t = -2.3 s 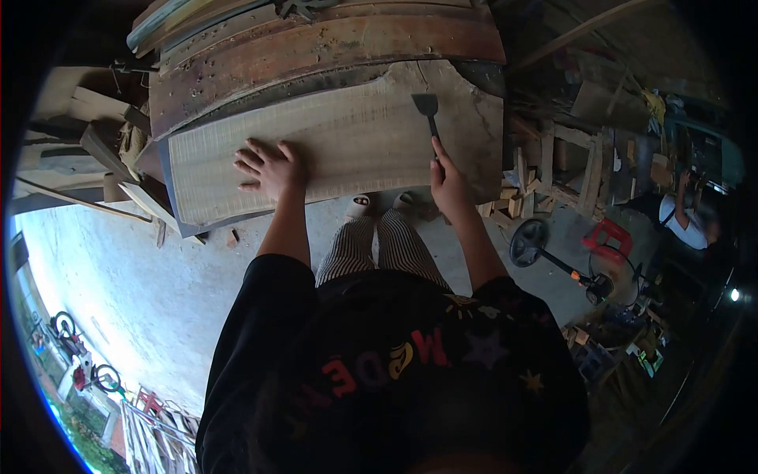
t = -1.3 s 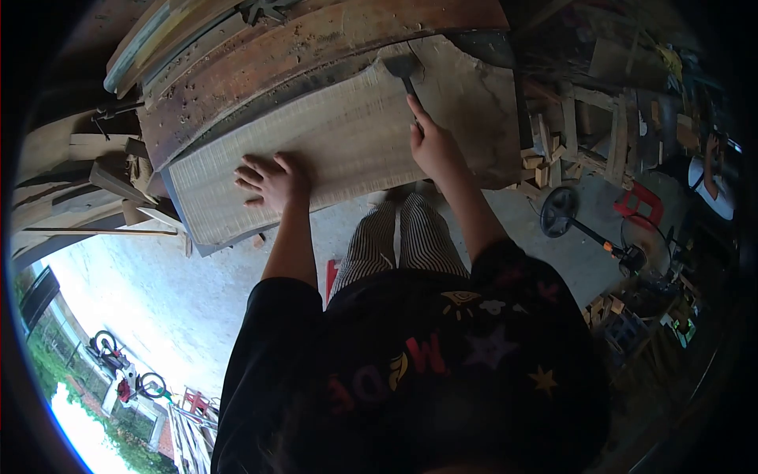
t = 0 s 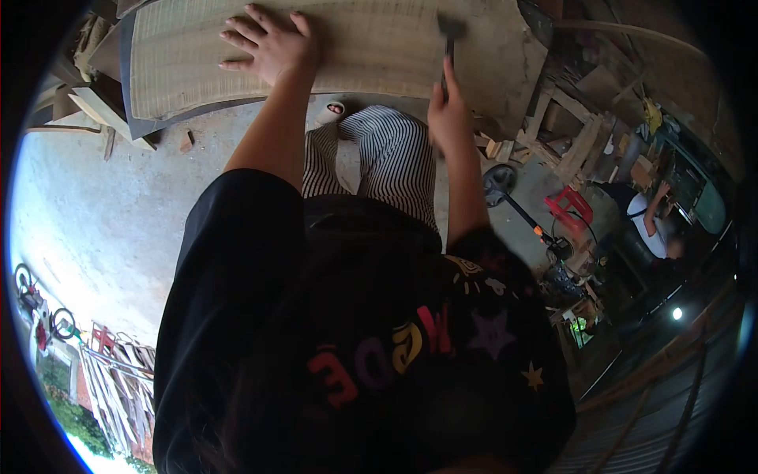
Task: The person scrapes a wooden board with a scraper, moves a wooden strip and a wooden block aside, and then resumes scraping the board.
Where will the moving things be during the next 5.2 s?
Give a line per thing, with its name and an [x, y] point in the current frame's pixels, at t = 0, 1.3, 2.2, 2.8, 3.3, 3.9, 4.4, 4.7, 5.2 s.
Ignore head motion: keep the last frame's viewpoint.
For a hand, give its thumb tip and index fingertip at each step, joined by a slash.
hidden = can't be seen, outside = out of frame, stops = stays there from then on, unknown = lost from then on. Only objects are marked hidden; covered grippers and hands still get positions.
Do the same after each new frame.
dark long-handled metal scraper: [450, 57] [432, 102] [466, 108] [476, 96] [498, 80] [500, 206] [485, 223] [490, 200] [454, 134]
right hand: [435, 93]/[447, 65] [424, 137]/[435, 107] [451, 140]/[465, 114] [459, 120]/[472, 96] [483, 103]/[506, 95] [480, 224]/[489, 219] [470, 239]/[474, 238] [477, 221]/[480, 219] [453, 168]/[461, 143]

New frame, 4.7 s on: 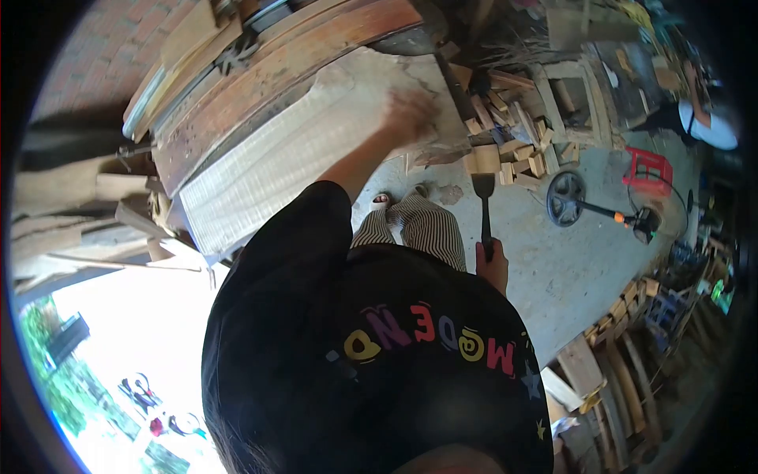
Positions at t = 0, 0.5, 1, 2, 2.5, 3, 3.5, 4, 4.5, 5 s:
dark long-handled metal scraper: [486, 218] [382, 185] [331, 121] [328, 138] [354, 195] [346, 184] [325, 146] [346, 204] [331, 183] [322, 176]
left hand: [421, 127]/[417, 106] [233, 187]/[219, 180] unknown
right hand: [480, 245]/[489, 241] [398, 212]/[394, 188] [345, 157]/[337, 133] [337, 170]/[331, 147] [361, 228]/[353, 203] [354, 213]/[345, 188] [336, 182]/[330, 158] [353, 233]/[347, 209] [340, 211]/[330, 187] [329, 203]/[322, 179]

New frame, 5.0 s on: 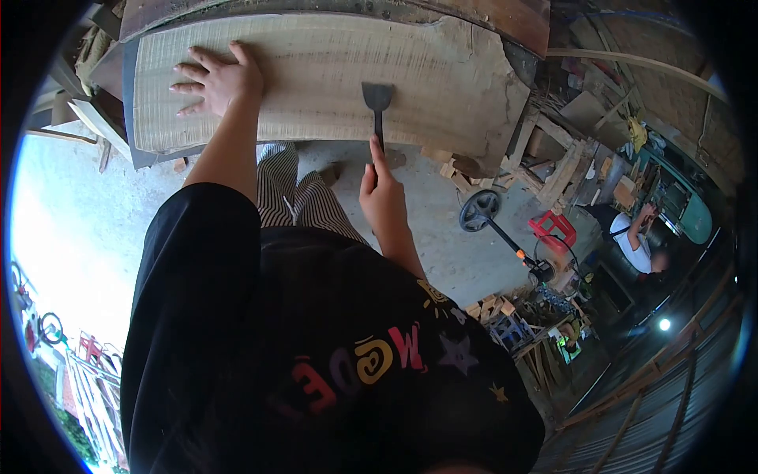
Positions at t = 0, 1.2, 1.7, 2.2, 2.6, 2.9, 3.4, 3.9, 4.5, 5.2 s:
dark long-handled metal scraper: [379, 129] [355, 155] [355, 108] [344, 164] [337, 111] [329, 104] [316, 147] [316, 67] [311, 63] [302, 180]
right hand: [369, 163]/[377, 132] [349, 189]/[355, 158] [342, 144]/[351, 112] [337, 198]/[344, 166] [327, 151]/[334, 119] [318, 140]/[326, 108] [310, 187]/[318, 155] [306, 110]/[316, 76] [297, 103]/[314, 73] [300, 215]/[306, 219]

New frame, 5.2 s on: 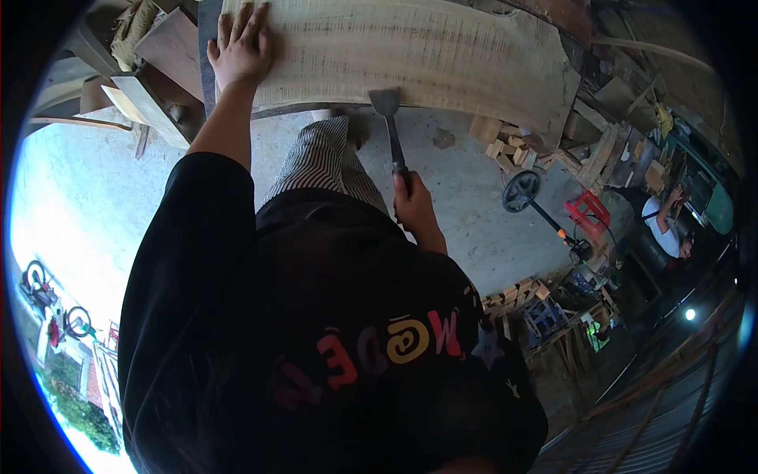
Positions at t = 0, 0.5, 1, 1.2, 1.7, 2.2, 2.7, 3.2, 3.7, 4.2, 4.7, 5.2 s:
dark long-handled metal scraper: [394, 143] [384, 119] [386, 58] [372, 128] [355, 76] [356, 123] [343, 73] [344, 47] [360, 115] [369, 41] [330, 126] [313, 107]
right hand: [394, 176]/[396, 181] [377, 143]/[381, 154] [380, 83]/[377, 111] [373, 158]/[370, 174] [355, 107]/[348, 128] [356, 152]/[354, 165] [342, 103]/[339, 129] [340, 72]/[337, 106] [352, 141]/[349, 157] [360, 69]/[361, 92] [323, 183]/[336, 146] [304, 165]/[319, 127]

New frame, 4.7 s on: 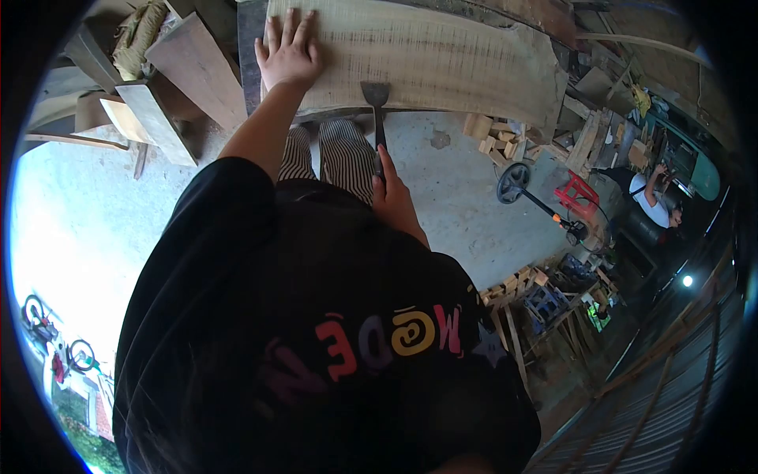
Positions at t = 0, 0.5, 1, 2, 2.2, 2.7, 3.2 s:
dark long-handled metal scraper: [379, 128] [364, 110] [361, 118] [370, 51] [368, 63] [363, 69] [350, 114]
left hand: [309, 40]/[307, 12] [281, 41]/[262, 20] [282, 41]/[261, 20] [280, 41]/[262, 21] [273, 41]/[252, 24] [251, 39]/[237, 44] [253, 43]/[238, 47]
right hand: [374, 179]/[385, 146] [357, 163]/[370, 129] [353, 161]/[365, 128] [363, 92]/[375, 61] [361, 106]/[372, 74] [356, 115]/[368, 82] [350, 160]/[355, 128]

